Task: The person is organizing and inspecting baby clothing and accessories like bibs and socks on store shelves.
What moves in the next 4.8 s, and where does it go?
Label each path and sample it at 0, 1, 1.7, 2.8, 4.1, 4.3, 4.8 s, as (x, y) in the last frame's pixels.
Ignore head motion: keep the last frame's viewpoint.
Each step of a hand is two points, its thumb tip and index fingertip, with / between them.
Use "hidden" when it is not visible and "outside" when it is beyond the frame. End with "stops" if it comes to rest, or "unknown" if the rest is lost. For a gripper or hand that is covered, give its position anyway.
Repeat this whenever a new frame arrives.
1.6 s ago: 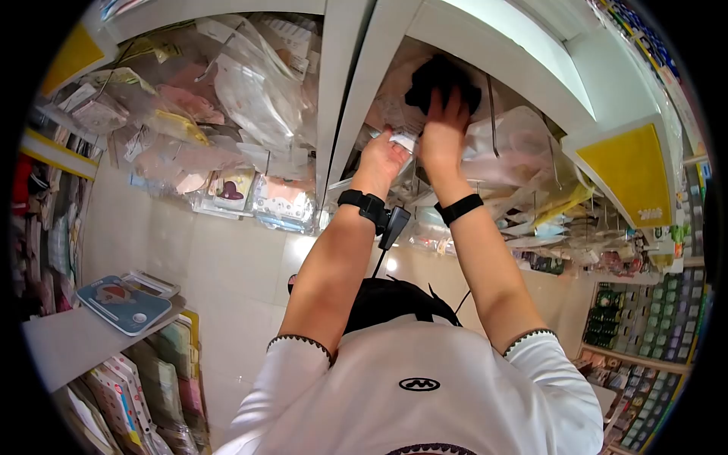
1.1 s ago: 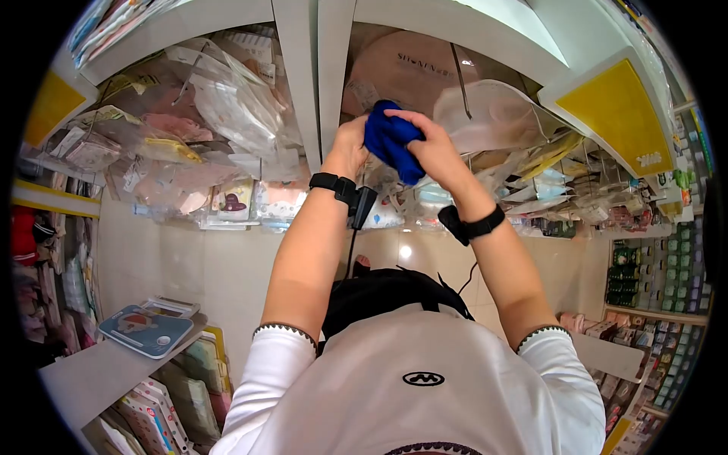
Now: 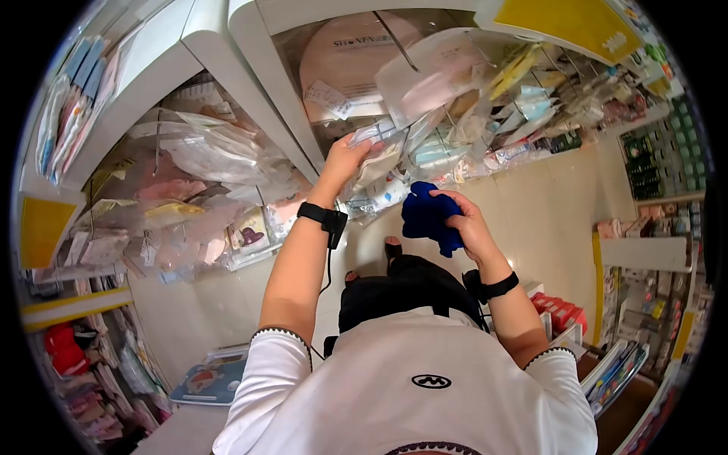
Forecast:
blue cleaning cloth: (431, 217) (415, 225) (423, 260) (431, 291) (457, 283) (459, 281) (472, 238)
clear packet with cream cloth: (377, 157) (455, 267) (415, 276) (402, 198) (394, 141) (398, 127) (398, 127)
left hand: (368, 142)/(370, 137) (386, 214)/(402, 215) (373, 229)/(379, 235) (370, 163)/(383, 172) (349, 118)/(345, 115) (345, 148)/(324, 142) (501, 108)/(493, 93)
right hand: (448, 226)/(432, 195) (380, 240)/(398, 207) (427, 254)/(409, 241) (451, 280)/(439, 272) (475, 276)/(466, 267) (478, 275)/(469, 266) (489, 229)/(479, 221)

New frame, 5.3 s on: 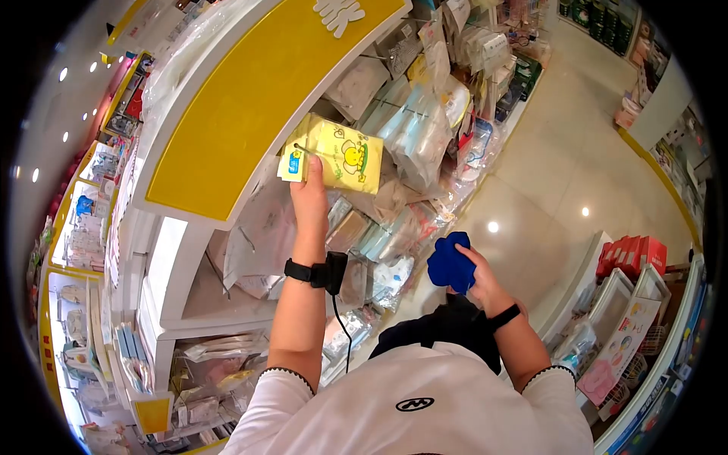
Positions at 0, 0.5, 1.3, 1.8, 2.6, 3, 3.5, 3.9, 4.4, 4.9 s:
blue cleaning cloth: (452, 263) (453, 249) (461, 230) (416, 272) (382, 164) (424, 175) (412, 212) (393, 197) (394, 192) (397, 193)
yellow elephant-print packets: (336, 156) (363, 198) (408, 251) (350, 230) (336, 206) (345, 205) (346, 198) (332, 192) (334, 187) (336, 186)
left hand: (314, 157)/(315, 150) (335, 189)/(344, 178) (366, 241)/(387, 233) (317, 223)/(332, 223) (297, 200)/(305, 191) (311, 205)/(316, 193) (318, 184)/(316, 176) (303, 178)/(307, 171) stops
right hand: (459, 247)/(450, 243) (465, 232)/(452, 226) (460, 212)/(442, 204) (423, 253)/(407, 237) (382, 158)/(382, 143) (433, 160)/(428, 151) (398, 184)/(392, 169) (366, 175)/(359, 154) (369, 167)/(366, 143) (378, 170)/(375, 141)

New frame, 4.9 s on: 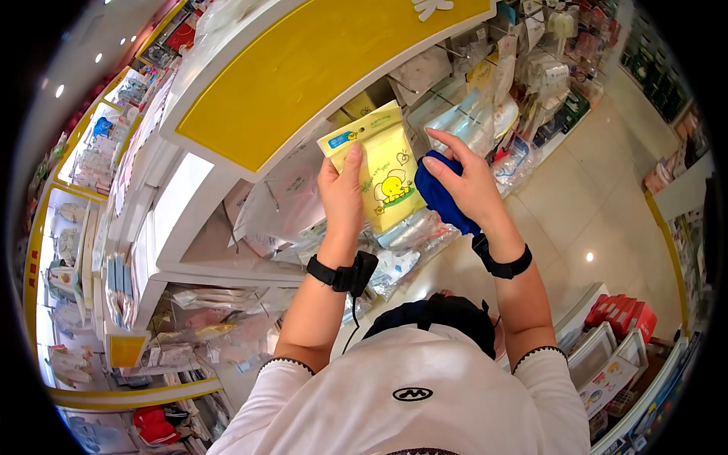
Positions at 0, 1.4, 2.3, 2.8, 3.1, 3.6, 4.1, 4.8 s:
blue cleaning cloth: (441, 191) (508, 275) (434, 360) (442, 375) (437, 366) (427, 356) (454, 376) (473, 419)
yellow elephant-print packets: (379, 166) (364, 145) stops
clear pack of pastel cloths: hidden (373, 214) (356, 227) (363, 219) (373, 221) (366, 201) (367, 215) (362, 212)
left hand: (354, 145)/(358, 139) (339, 174)/(332, 170) (327, 227)/(319, 215) (339, 225)/(334, 220) (346, 239)/(340, 239) (334, 215)/(333, 210) (335, 231)/(331, 214) (332, 308)/(337, 298)
right hand: (430, 163)/(432, 133) (530, 257)/(519, 252) (445, 353)/(445, 344) (455, 370)/(456, 361) (449, 362)/(451, 352) (440, 351)/(442, 342) (471, 373)/(474, 362) (488, 418)/(494, 410)

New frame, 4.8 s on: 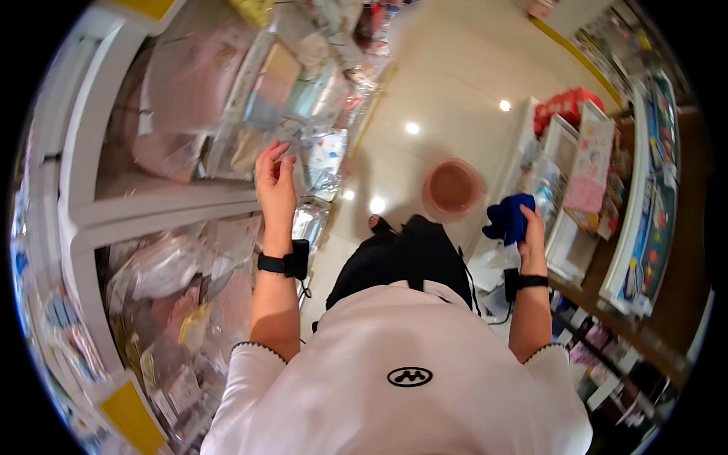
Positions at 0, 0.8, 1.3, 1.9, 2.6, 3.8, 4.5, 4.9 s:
blue cleaning cloth: (508, 218) (509, 239) (510, 257) (508, 254) (498, 215) (379, 179) (371, 176) (368, 171)
left hand: (286, 158)/(285, 145) (208, 203)/(201, 212) (202, 200)/(201, 212) (207, 202)/(200, 210) (223, 209)/(218, 210) (288, 203)/(272, 209) (273, 197)/(258, 203) (275, 185)/(265, 186)
right hand: (522, 206)/(520, 197) (519, 227)/(518, 218) (525, 246)/(525, 238) (522, 243)/(522, 235) (509, 199)/(506, 190) (375, 183)/(367, 184) (370, 178)/(358, 180) (367, 171)/(355, 170)

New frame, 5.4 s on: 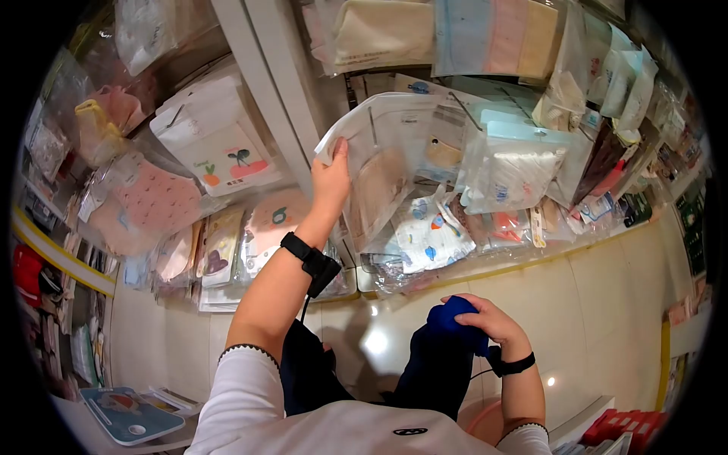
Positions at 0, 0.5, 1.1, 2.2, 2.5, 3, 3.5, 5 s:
blue cleaning cloth: (457, 322) (454, 327) (463, 298) (449, 326) (421, 323) (394, 387) (378, 338) (395, 192)
frosted bags with beige garment: (381, 165) (379, 183) (383, 222) (394, 314) (391, 356) (353, 289) (346, 290) (361, 207)
left hand: (342, 139)/(344, 138) (343, 143)/(345, 136) (337, 177)/(337, 173) (375, 250)/(387, 256) (419, 271)/(423, 291) (296, 232)/(310, 221) (316, 243)/(322, 245) (309, 160)/(322, 162)
right hand: (458, 321)/(446, 302) (454, 327)/(443, 306) (476, 284)/(467, 272) (470, 300)/(458, 288) (417, 310)/(407, 293) (390, 349)/(379, 345) (375, 336)/(382, 318) (394, 144)/(398, 143)

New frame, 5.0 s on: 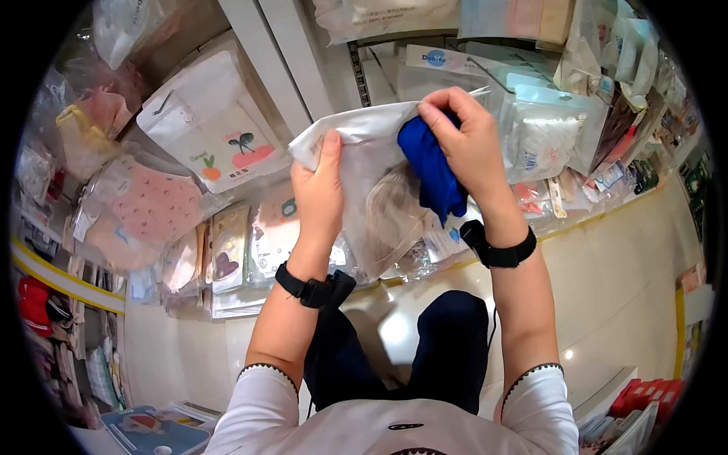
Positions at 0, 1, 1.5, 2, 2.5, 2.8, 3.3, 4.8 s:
blue cleaning cloth: (432, 163) (426, 156) (405, 134) (450, 156) (504, 273) (487, 261) (488, 271) (543, 347)
frosted bags with beige garment: (381, 188) (382, 176) (370, 147) (387, 139) (373, 145) stops
white rocket-print bib: (488, 225) (488, 225) (488, 225) (488, 225) (488, 225) (481, 221) (471, 224) (546, 298)
left hand: (328, 134)/(342, 136) (335, 122)/(340, 118) (372, 185)/(351, 186) (414, 233)/(416, 223) (422, 217)/(401, 202) (426, 237)/(410, 225) (452, 243)/(443, 233) (434, 265)/(438, 259)
right hand: (427, 109)/(430, 108) (419, 103)/(425, 103) (403, 80)/(409, 78) (454, 110)/(456, 103) (499, 240)/(503, 234) (485, 228)/(483, 235) (490, 242)/(486, 244) (561, 312)/(551, 299)

